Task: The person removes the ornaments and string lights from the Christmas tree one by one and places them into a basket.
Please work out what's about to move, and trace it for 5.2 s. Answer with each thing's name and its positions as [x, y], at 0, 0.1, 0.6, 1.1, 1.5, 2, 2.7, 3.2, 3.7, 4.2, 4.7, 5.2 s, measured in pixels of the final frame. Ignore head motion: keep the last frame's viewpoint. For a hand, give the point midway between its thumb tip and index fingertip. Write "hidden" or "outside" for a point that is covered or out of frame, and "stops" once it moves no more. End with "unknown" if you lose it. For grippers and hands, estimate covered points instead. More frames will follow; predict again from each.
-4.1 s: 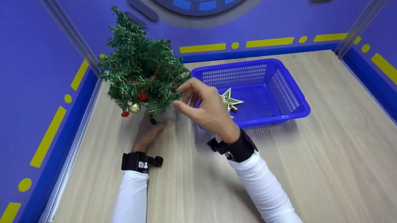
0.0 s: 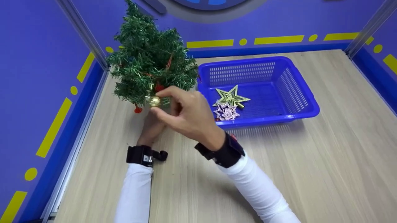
gold ball ornament: [154, 102] [165, 100] [217, 90] [232, 110] hidden hidden hidden hidden hidden hidden hidden hidden
right hand: [159, 106] [169, 104] [218, 95] [232, 117] [234, 118] [232, 119] [228, 114] [220, 97] [206, 91] [200, 88] [200, 89] [200, 107]

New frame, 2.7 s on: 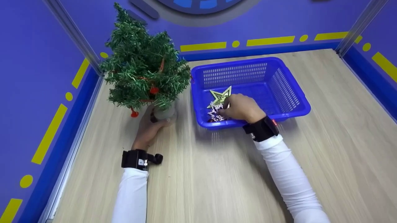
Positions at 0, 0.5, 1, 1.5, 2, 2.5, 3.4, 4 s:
right hand: [222, 115] [212, 99] [198, 93] [192, 91] [192, 92] [193, 109] [197, 109] [196, 107]

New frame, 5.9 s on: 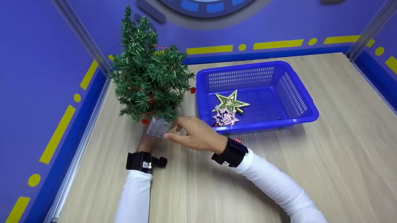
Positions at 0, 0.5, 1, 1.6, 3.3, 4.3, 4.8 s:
red string lights with clear battery box: [159, 127] [158, 128] [163, 132] [174, 115] [168, 125] [171, 133] [171, 139]
right hand: [171, 136] [167, 137] [173, 137] [181, 118] [177, 129] [180, 135] [181, 144]

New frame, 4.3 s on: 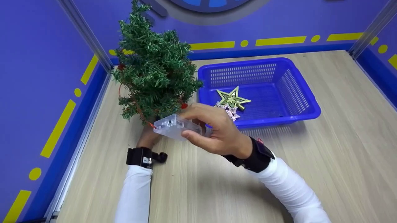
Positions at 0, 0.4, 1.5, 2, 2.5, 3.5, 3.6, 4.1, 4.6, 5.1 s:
small green Christmas tree: hidden hidden hidden [151, 68] [154, 66] hidden hidden hidden hidden [164, 63]
red string lights with clear battery box: [174, 127] [174, 134] [192, 131] [209, 104] [210, 106] [188, 96] [189, 96] [185, 103] [162, 105] [163, 101]
right hand: [183, 130] [184, 139] [200, 132] [216, 108] [205, 111] [211, 113] [211, 112] [208, 125] [170, 127] [176, 118]

